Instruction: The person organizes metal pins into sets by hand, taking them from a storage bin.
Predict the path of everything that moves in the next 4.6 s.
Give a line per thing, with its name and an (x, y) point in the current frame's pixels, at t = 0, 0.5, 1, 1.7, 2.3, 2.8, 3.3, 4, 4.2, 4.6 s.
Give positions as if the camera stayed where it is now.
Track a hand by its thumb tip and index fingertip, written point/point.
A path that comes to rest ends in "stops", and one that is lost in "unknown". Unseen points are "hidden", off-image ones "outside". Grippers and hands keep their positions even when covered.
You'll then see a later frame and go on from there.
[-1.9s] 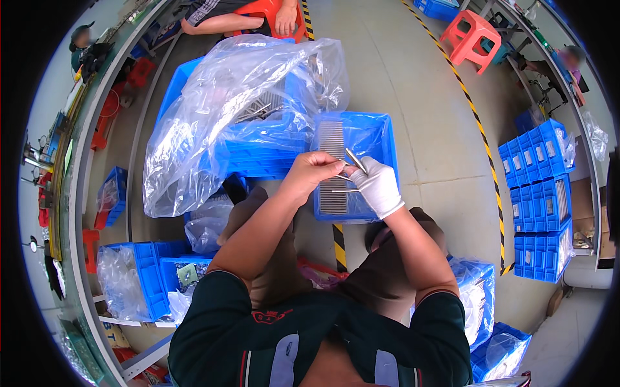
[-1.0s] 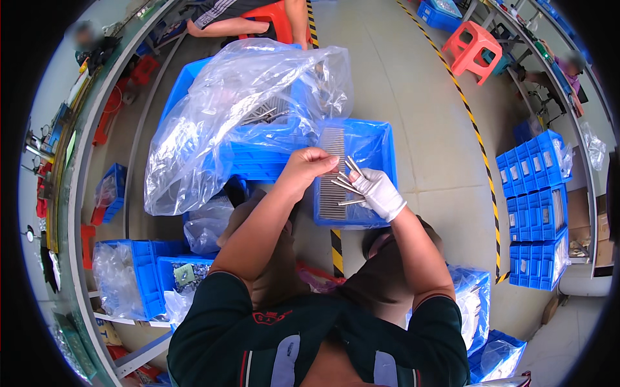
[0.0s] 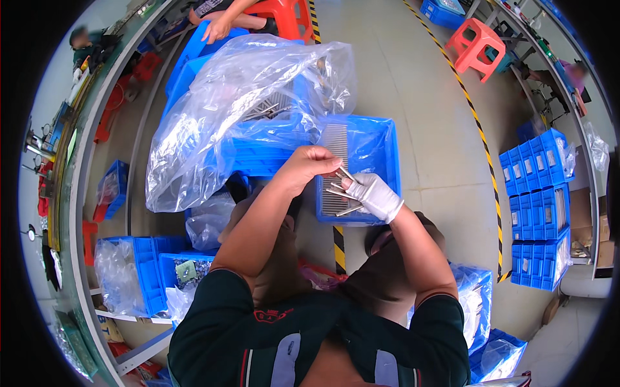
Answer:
bunch of metal pins: (345, 188) (356, 171) (355, 175) hidden hidden hidden hidden hidden hidden hidden
left hand: (339, 162)/(340, 165) (325, 143)/(333, 148) (366, 152)/(368, 157) (317, 134)/(322, 145) (314, 135)/(321, 149) (312, 135)/(320, 148) (318, 133)/(325, 143) (346, 184)/(345, 193) (341, 234)/(337, 242) (326, 235)/(322, 242)
right hand: (343, 180)/(340, 191) (362, 163)/(355, 184) (342, 187)/(340, 176) (342, 188)/(340, 185) (340, 182)/(338, 177) (340, 178)/(336, 176) (378, 167)/(381, 168) (464, 321)/(459, 318) (448, 335)/(446, 332) (439, 302)/(438, 301)

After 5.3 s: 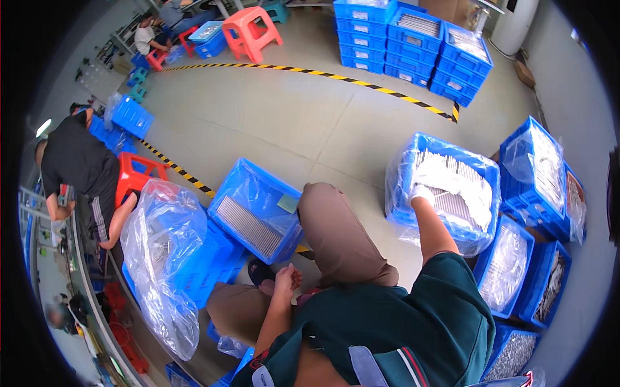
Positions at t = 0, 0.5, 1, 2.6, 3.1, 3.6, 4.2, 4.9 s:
bunch of metal pins: hidden hidden hidden (222, 218) (221, 218) (222, 222) (223, 228) (224, 234)
left hand: (290, 263)/(295, 270) (294, 261)/(299, 268) (295, 261)/(300, 267) (205, 230)/(211, 229) (213, 231)/(218, 231) stops
right hand: (412, 193)/(416, 191) (415, 191)/(420, 189) (422, 190)/(426, 187) (225, 223)/(227, 223) (227, 222)/(225, 220) (227, 224)/(227, 222) (222, 227)/(230, 231) (221, 231)/(232, 236)

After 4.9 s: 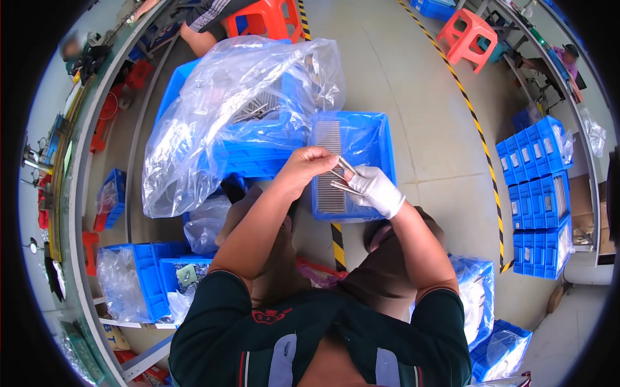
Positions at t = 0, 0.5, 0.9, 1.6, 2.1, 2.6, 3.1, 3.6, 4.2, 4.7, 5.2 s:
bunch of metal pins: (344, 176) (343, 179) (339, 183) (339, 181) (353, 148) (339, 161) (334, 166) (349, 157) (351, 160) stops
left hand: (335, 158)/(336, 162) (337, 168)/(337, 170) (332, 163)/(334, 164) (325, 150)/(326, 156) (338, 144)/(350, 143) (331, 143)/(329, 147) (331, 138)/(329, 142) (324, 142)/(330, 151) (330, 156)/(334, 159) stops
right hand: (346, 173)/(347, 185) (342, 176)/(341, 188) (339, 182)/(340, 193) (342, 177)/(340, 189) (350, 142)/(347, 141) (346, 159)/(344, 163) (334, 179)/(329, 183) (351, 166)/(347, 169) (352, 168)/(351, 172) (349, 172)/(347, 175) (349, 172)/(349, 175)

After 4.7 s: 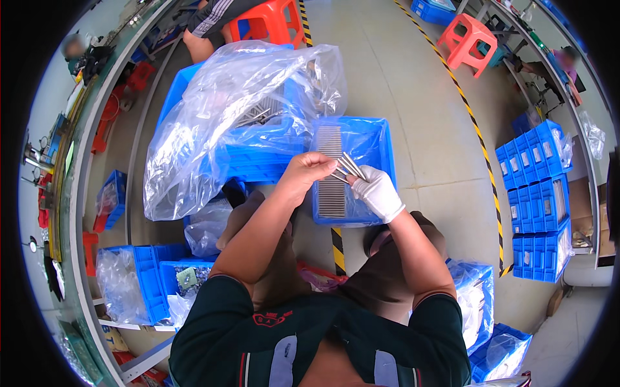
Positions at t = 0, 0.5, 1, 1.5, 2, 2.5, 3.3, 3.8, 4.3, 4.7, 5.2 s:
bunch of metal pins: (348, 168) (349, 168) (341, 173) (344, 171) (347, 170) (340, 173) (336, 185) (340, 175) (360, 173) (343, 175) (333, 171)
left hand: (334, 162)/(336, 164) (335, 163)/(337, 165) (329, 157)/(333, 162) (332, 162)/(335, 165) (333, 164)/(337, 165) (331, 160)/(334, 162) (330, 162)/(334, 165) (322, 147)/(331, 153) (320, 140)/(326, 145) (310, 142)/(317, 150) (306, 144)/(313, 153)
right hand: (350, 178)/(348, 180) (351, 178)/(350, 181) (346, 178)/(344, 185) (346, 177)/(347, 183) (346, 177)/(348, 182) (342, 179)/(341, 188) (339, 188)/(337, 196) (338, 187)/(337, 191) (362, 179)/(365, 174) (349, 179)/(347, 176) (336, 178)/(336, 170)

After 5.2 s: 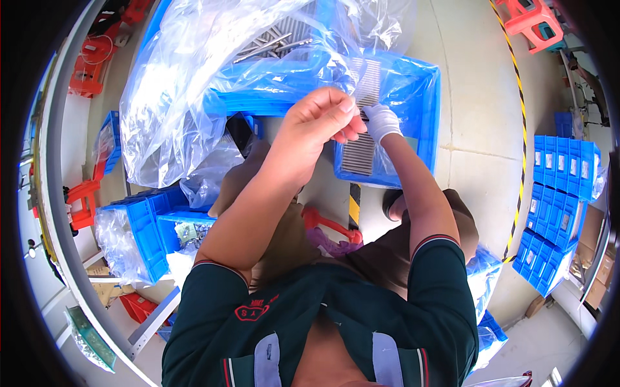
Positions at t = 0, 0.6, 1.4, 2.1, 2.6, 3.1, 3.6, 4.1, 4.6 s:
left hand: (348, 100)/(356, 113) (346, 104)/(353, 114) (348, 104)/(355, 115) (367, 103)/(370, 112) (370, 197)/(366, 204) (346, 203)/(342, 209) (352, 208)/(347, 213) (354, 209)/(348, 214) (362, 211)/(356, 218)
right hand: (366, 122)/(368, 113) (366, 118)/(365, 113) (388, 101)/(364, 103) (493, 139)/(489, 136) (461, 301)/(458, 298) (445, 276)/(446, 275) (449, 264)/(451, 268) (452, 264)/(457, 264) (454, 269)/(459, 266)

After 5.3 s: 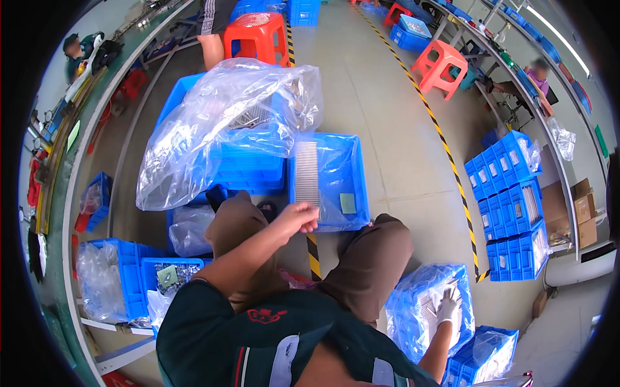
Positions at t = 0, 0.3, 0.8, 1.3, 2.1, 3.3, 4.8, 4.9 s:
bunch of metal pins: (452, 289) (426, 202) (332, 163) (328, 163) (323, 167) (319, 175) stops
left hand: (316, 209)/(316, 218) (329, 157)/(330, 165) (312, 158)/(318, 162) (314, 162)/(317, 166) (309, 160)/(311, 164) (313, 163)/(314, 166) stops
right hand: (445, 294)/(445, 291) (422, 209)/(418, 213) (332, 169)/(334, 172) (329, 168)/(332, 169) (325, 169)/(324, 178) (320, 178)/(318, 183) (326, 150)/(324, 148) (325, 151)/(324, 150)

